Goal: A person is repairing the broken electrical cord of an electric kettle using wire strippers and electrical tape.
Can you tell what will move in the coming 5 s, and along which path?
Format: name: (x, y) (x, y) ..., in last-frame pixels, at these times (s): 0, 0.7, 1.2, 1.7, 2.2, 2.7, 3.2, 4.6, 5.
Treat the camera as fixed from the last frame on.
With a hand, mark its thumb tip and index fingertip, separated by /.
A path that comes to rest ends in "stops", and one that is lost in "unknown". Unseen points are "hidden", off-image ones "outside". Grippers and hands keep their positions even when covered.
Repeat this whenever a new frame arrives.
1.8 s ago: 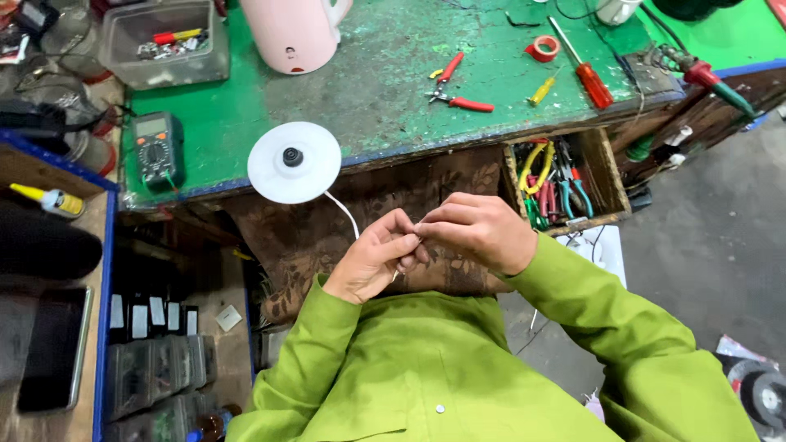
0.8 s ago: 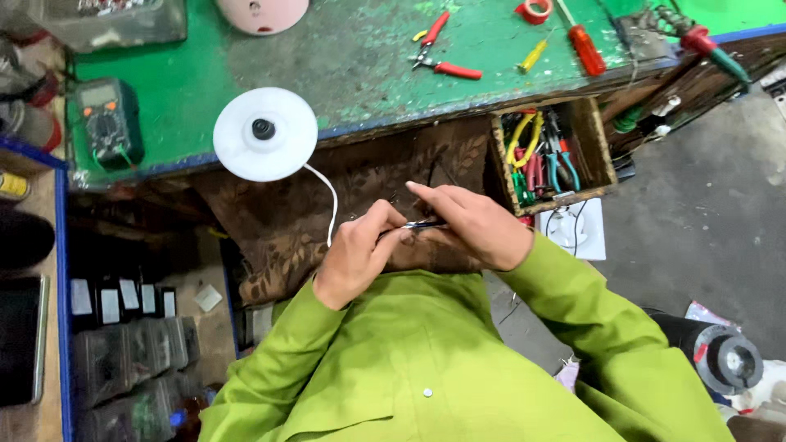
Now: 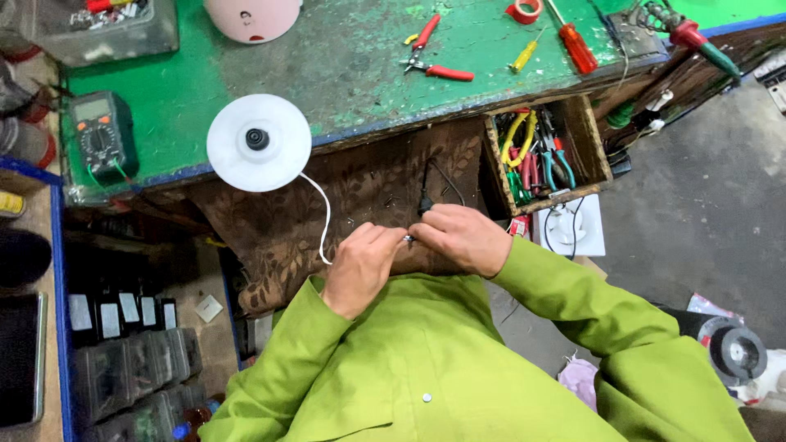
red electrical tape roll: (527, 10) (527, 10) (523, 7) (520, 12) (519, 108) (412, 210) (393, 208) (378, 206) (383, 208)
round white kettle base: (259, 142) (264, 168) (240, 254) (248, 266) (248, 263) (249, 265) (248, 266) (253, 267) (244, 276)
white and black power cord with plug: (408, 238) (405, 206) (395, 195) (413, 198) (384, 190) (391, 197) (393, 204) (375, 184) (368, 185)
left hand: (405, 242)/(406, 237) (401, 211)/(402, 205) (390, 201)/(390, 197) (408, 203)/(412, 202) (378, 204)/(373, 178) (386, 207)/(378, 200) (387, 210)/(381, 186) (362, 194)/(364, 188) (355, 190)/(357, 188)
right hand: (416, 240)/(420, 236) (421, 198)/(410, 178) (531, 34)/(531, 7) (524, 28)/(528, 19) (540, 114)/(531, 109) (427, 203)/(416, 203) (401, 196)/(397, 203) (384, 231)/(380, 220) (397, 240)/(381, 217)

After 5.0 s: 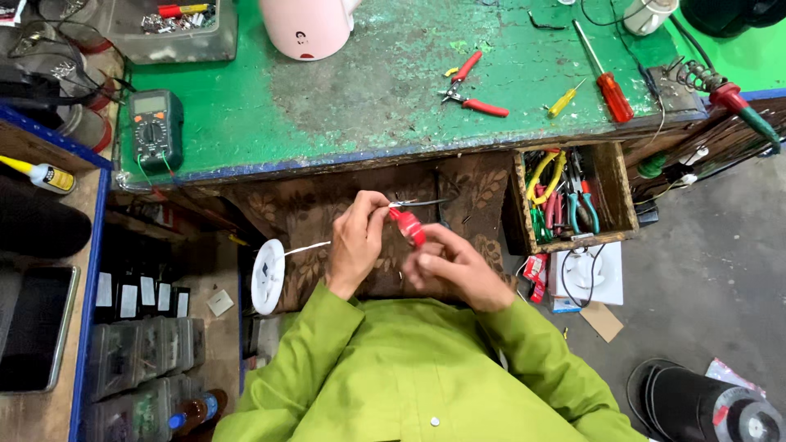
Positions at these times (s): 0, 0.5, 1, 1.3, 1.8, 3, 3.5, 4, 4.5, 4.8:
red electrical tape roll: (411, 230) (404, 204) (406, 225) (411, 240) (398, 205) (424, 228) (413, 219) (425, 259) (423, 243) (423, 247)
white and black power cord with plug: (397, 204) (400, 217) (398, 209) (389, 202) (395, 218) (409, 223) (415, 237) (419, 241) (408, 231) (407, 231)
left hand: (383, 207)/(386, 206) (400, 220)/(399, 208) (392, 212)/(390, 207) (386, 204)/(386, 199) (402, 223)/(395, 213) (408, 228)/(411, 227) (420, 240)/(415, 235) (415, 246)/(412, 245) (411, 234)/(404, 236) (410, 234)/(403, 236)
right hand: (418, 261)/(406, 237) (419, 226)/(406, 204) (406, 238)/(402, 231) (416, 270)/(410, 251) (397, 188)/(408, 203) (426, 252)/(427, 236) (416, 210)/(433, 229) (427, 249)/(440, 251) (444, 247)/(449, 237) (420, 267)/(423, 257)

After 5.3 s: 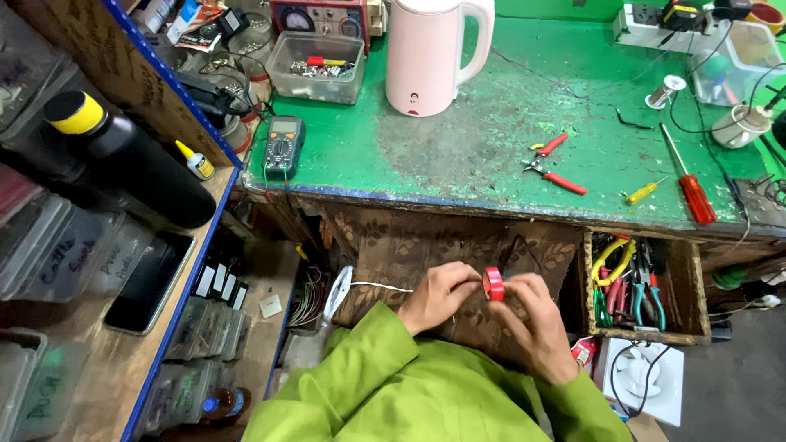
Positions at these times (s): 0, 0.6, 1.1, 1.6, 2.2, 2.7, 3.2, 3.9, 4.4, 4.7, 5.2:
red electrical tape roll: (493, 284) (470, 292) (474, 291) (498, 270) (475, 287) (489, 309) (464, 264) (475, 314) (465, 291) (465, 275) (474, 316)
white and black power cord with plug: (479, 280) (476, 281) (469, 276) (480, 278) (463, 269) (462, 273) (467, 286) (477, 290) (480, 292) stops
left hand: (477, 284)/(481, 284) (475, 284)/(467, 280) (467, 273)/(458, 276) (473, 278)/(476, 280) (472, 271)/(465, 270) (464, 273)/(463, 269) (475, 290)/(476, 283) (469, 290)/(472, 279) (485, 319)/(478, 285) (481, 292)/(465, 278) (480, 293)/(476, 296)
right hand: (492, 308)/(495, 289) (493, 265)/(495, 265) (475, 310)/(472, 299) (495, 291)/(500, 276) (496, 283)/(496, 281) (489, 329)/(484, 316) (472, 258)/(477, 267) (485, 297)/(486, 293) (485, 297)/(489, 296) (485, 304)/(488, 306) (491, 302)/(491, 301)

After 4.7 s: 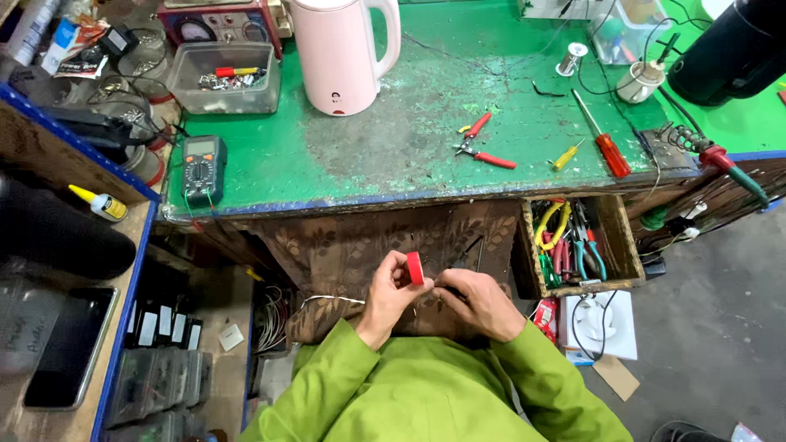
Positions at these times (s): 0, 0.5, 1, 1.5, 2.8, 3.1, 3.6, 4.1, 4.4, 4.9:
red electrical tape roll: (415, 268) (431, 306) (430, 306) (418, 282) (424, 289) (404, 273) (418, 298) (416, 302) (411, 289) (390, 268)
white and black power cord with plug: (432, 284) (435, 286) (431, 283) (433, 287) (426, 276) (424, 279) (421, 282) (423, 281) (419, 283) (415, 286)
left hand: (433, 281)/(416, 270) (433, 282)/(430, 286) (427, 284)/(427, 285) (439, 302)/(424, 268) (431, 331)/(424, 264) (424, 289)/(411, 258) (417, 281)/(416, 279) (422, 286)/(420, 283) (423, 316)/(411, 271) (412, 280)/(389, 259)
right hand: (439, 292)/(442, 294) (443, 290)/(444, 289) (436, 288)/(442, 293) (438, 291)/(437, 291) (436, 280)/(436, 275) (432, 285)/(429, 280) (435, 289)/(428, 282) (441, 305)/(429, 285) (428, 293)/(436, 293) (425, 293)/(424, 291)

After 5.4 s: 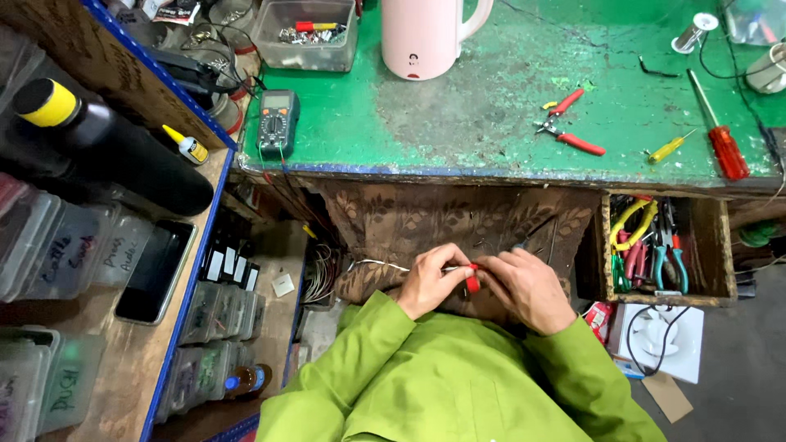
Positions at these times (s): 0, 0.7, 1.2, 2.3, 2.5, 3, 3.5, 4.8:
red electrical tape roll: (472, 280) (474, 271) (459, 253) (463, 288) (458, 286) (470, 241) (469, 283) (460, 243)
white and black power cord with plug: (472, 266) (479, 262) (475, 270) (466, 243) (470, 269) (469, 275) (468, 261) (462, 270)
left hand: (472, 272)/(469, 264) (481, 295)/(474, 252) (471, 267)/(456, 235) (457, 248)/(455, 250) (466, 264)/(472, 268) (474, 278)/(472, 268) (460, 264)/(456, 268) (465, 274)/(463, 266)
right hand: (480, 275)/(480, 269) (483, 270)/(486, 270) (485, 279)/(484, 275) (469, 318)/(460, 303) (470, 307)/(461, 299) (469, 245)/(481, 249) (481, 288)/(485, 279) (459, 245)/(472, 249)

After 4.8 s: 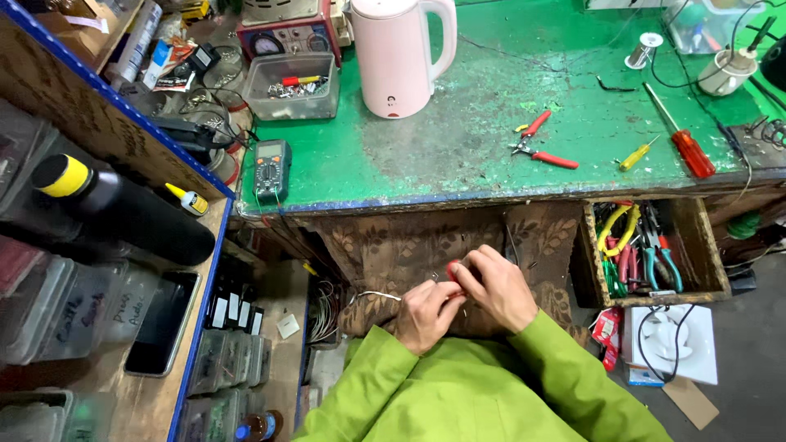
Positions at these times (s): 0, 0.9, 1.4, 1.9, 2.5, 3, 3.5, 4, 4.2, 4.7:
red electrical tape roll: (454, 268) (461, 307) (462, 260) (454, 292) (457, 307) (445, 259) (450, 287) (462, 292) (467, 269) (453, 289)
white and black power cord with plug: (459, 293) (454, 282) (459, 298) (451, 272) (451, 275) (445, 282) (439, 271) (446, 268) (455, 283) (443, 282)
left hand: (463, 298)/(460, 290) (444, 283)/(440, 289) (466, 308)/(459, 297) (445, 280)/(443, 279) (444, 279)/(442, 286) (453, 286)/(449, 270) (440, 276)/(439, 273) (436, 270)/(437, 265) (452, 286)/(452, 281) (449, 285)/(440, 285)
right hand: (454, 269)/(467, 273) (462, 330)/(464, 323) (459, 273)/(471, 272) (472, 299)/(471, 290) (464, 324)/(462, 316) (445, 252)/(458, 260) (456, 301)/(453, 282) (463, 316)/(465, 305) (465, 288)/(473, 279) (467, 282)/(469, 271)

